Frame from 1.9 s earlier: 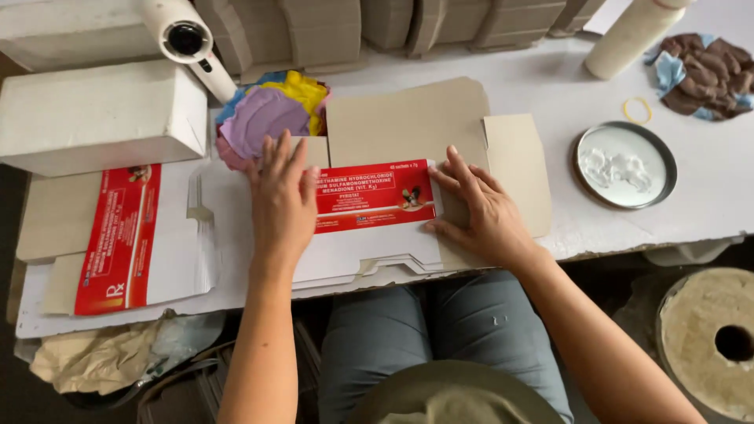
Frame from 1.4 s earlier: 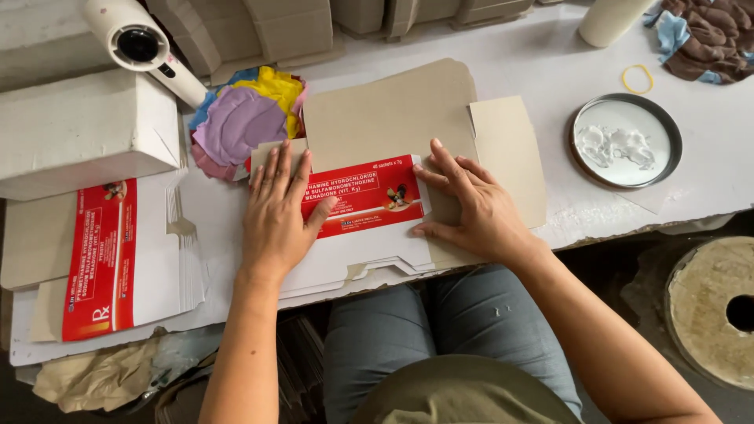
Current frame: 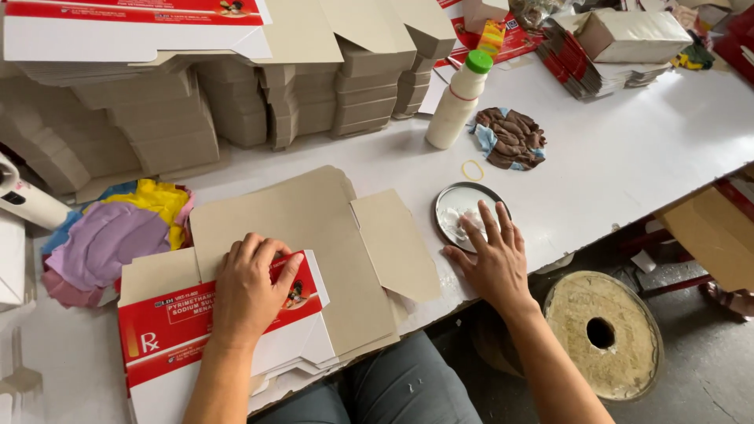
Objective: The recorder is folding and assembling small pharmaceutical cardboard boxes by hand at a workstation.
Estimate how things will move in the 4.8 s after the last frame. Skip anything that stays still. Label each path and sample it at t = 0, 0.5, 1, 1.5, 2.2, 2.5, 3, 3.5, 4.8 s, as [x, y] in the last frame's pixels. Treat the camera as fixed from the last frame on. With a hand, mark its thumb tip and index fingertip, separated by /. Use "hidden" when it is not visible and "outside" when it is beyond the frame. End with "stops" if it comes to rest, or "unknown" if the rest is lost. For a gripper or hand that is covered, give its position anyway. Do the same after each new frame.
red and white medicine carton: [280, 280] [296, 275] [287, 277] [284, 279] [288, 278] [298, 278] [299, 274] [298, 272] [280, 280]
left hand: [301, 257]/[283, 254] [303, 252]/[295, 251] [300, 255]/[295, 250] [297, 254]/[291, 254] [295, 254]/[291, 257] [299, 257]/[294, 259] [305, 256]/[299, 256] [306, 257]/[300, 258] [317, 265]/[301, 254]
right hand: [445, 252]/[463, 218] [411, 259]/[401, 230] [340, 270]/[307, 252] [360, 306]/[317, 291] [393, 304]/[363, 283] [433, 262]/[443, 217] [433, 261]/[444, 218] [434, 260]/[445, 216] [332, 277]/[326, 236]

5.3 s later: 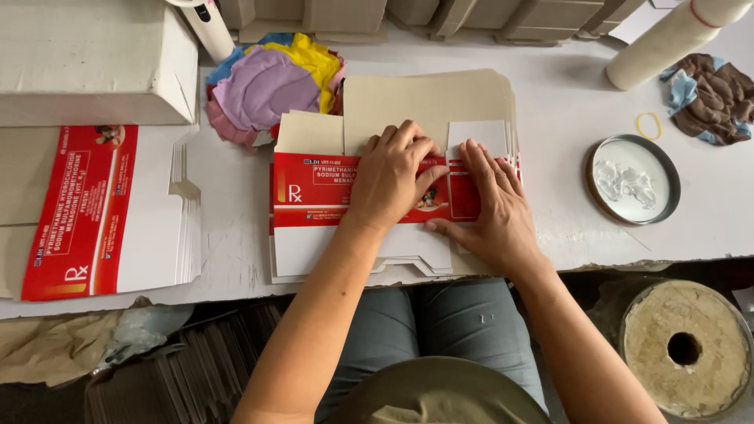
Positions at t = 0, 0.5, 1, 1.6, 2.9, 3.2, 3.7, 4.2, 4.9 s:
red and white medicine carton: outside outside outside outside [438, 163] [439, 166] [438, 166] [432, 180] [411, 176]
left hand: [445, 172]/[432, 156] [455, 192]/[454, 147] [455, 227]/[447, 165] [449, 220]/[441, 158] [373, 203]/[339, 139] [375, 214]/[351, 145] [375, 218]/[356, 149] [415, 173]/[407, 160] [414, 168]/[402, 157]
right hand: [425, 231]/[471, 143] [427, 228]/[477, 142] [480, 27]/outside outside [431, 250]/[463, 163] [431, 257]/[461, 168] [431, 260]/[460, 170] [439, 252]/[464, 175] [572, 197]/[600, 169]

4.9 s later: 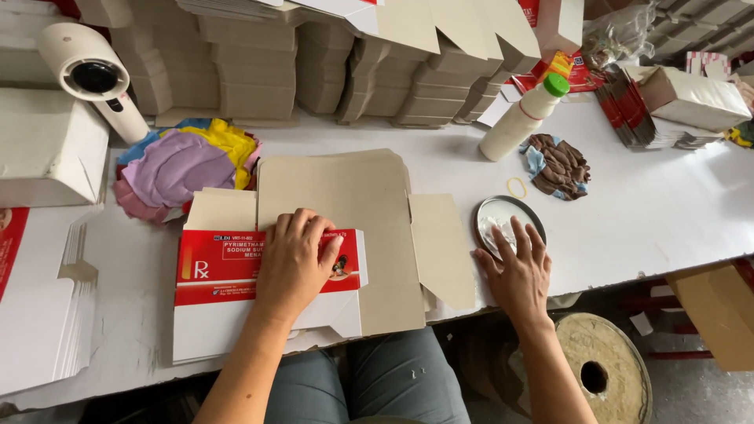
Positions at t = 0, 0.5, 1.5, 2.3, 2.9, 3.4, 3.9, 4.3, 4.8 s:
red and white medicine carton: [330, 250] [321, 248] [313, 250] [315, 251] [304, 256] [314, 249] stops
left hand: [339, 238]/[328, 229] [340, 239]/[331, 227] [339, 243]/[329, 229] [338, 240]/[330, 230] [335, 249]/[332, 234] [347, 249]/[344, 236] [361, 260]/[346, 229] [362, 264]/[346, 230] [363, 268]/[346, 235]
right hand: [478, 254]/[495, 229] [389, 267]/[378, 236] [389, 293]/[357, 270] [402, 316]/[370, 291] [397, 271]/[406, 220] [373, 267]/[376, 228] [349, 304]/[377, 224] [346, 308]/[378, 224] [347, 310]/[378, 226]

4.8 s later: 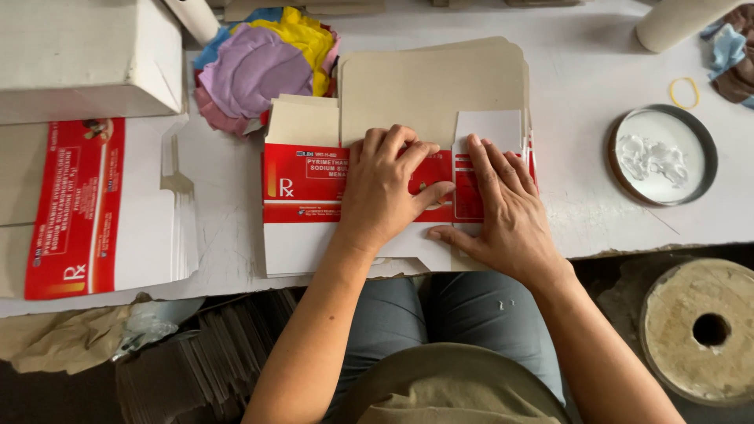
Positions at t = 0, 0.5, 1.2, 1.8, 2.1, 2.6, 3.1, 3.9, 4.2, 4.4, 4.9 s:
red and white medicine carton: [403, 163] [405, 175] [391, 174] hidden hidden hidden hidden hidden hidden hidden hidden
red and white medicine carton: hidden hidden outside [403, 146] [404, 152] [407, 153] [404, 150] [392, 154] [392, 154] [404, 153] [403, 163]
left hand: [454, 192]/[436, 150] [465, 215]/[458, 160] [452, 212]/[446, 157] [312, 130]/[312, 79] [217, 104]/[206, 56] [337, 169]/[314, 112] [337, 163]/[318, 106] [402, 131]/[369, 129] [403, 136]/[370, 136] [410, 132]/[382, 129] [419, 146]/[391, 148]
right hand: [431, 237]/[479, 139] [468, 182]/[519, 39] outside [435, 207]/[461, 139] [417, 216]/[455, 137] [418, 230]/[457, 141] [420, 221]/[464, 137] [427, 230]/[448, 160] [427, 232]/[444, 164] [439, 229]/[463, 156] [440, 244]/[475, 163]

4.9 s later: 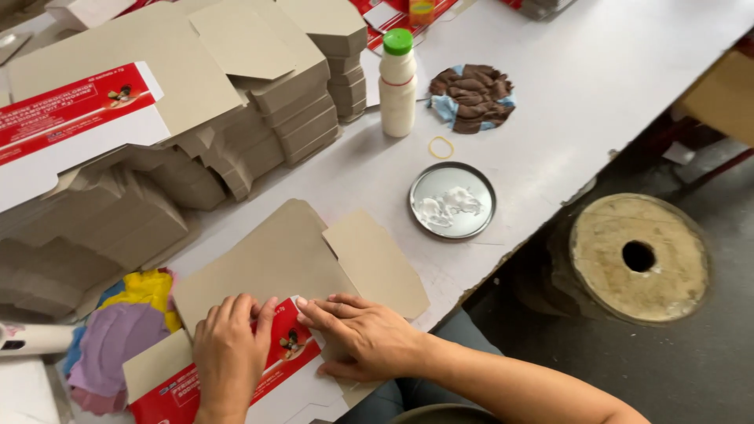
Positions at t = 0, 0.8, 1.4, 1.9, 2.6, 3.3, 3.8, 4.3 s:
right hand: [325, 374]/[303, 302] [408, 241]/[428, 189] [419, 250]/[420, 214] [422, 251]/[424, 217] [334, 321]/[316, 302] [316, 311]/[290, 301] [351, 353]/[324, 345] [351, 355]/[320, 343]

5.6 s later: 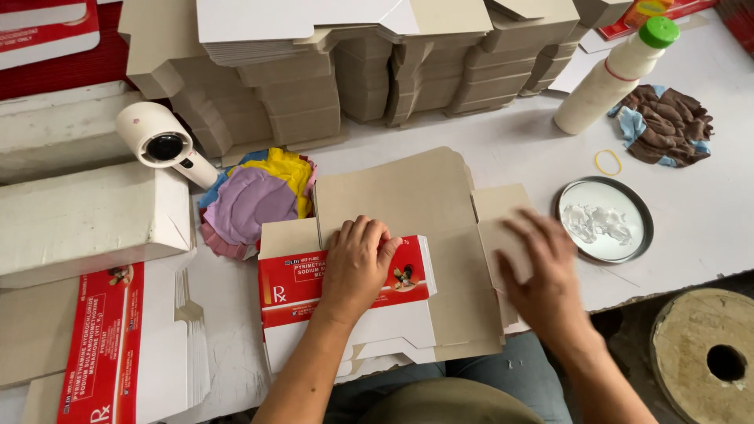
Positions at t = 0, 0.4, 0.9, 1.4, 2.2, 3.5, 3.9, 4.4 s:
red and white medicine carton: [398, 257] [390, 259] [384, 254] [383, 251] [386, 256] [381, 263] [391, 330] hidden
red and white medicine carton: [383, 14] [383, 14] [383, 14] [383, 14] [383, 14] outside [407, 215] [393, 253]
left hand: [401, 240]/[385, 240] [398, 240]/[384, 238] [404, 241]/[386, 238] [410, 245]/[385, 236] [469, 366]/[432, 304] [441, 297]/[421, 237] [440, 283]/[416, 231] [314, 263]/[302, 226]
right hand: [501, 256]/[505, 220] [469, 271]/[473, 214] [420, 294]/[435, 218] [414, 309]/[435, 214] [445, 257]/[439, 214] outside [463, 291]/[452, 290] [428, 269]/[422, 217]

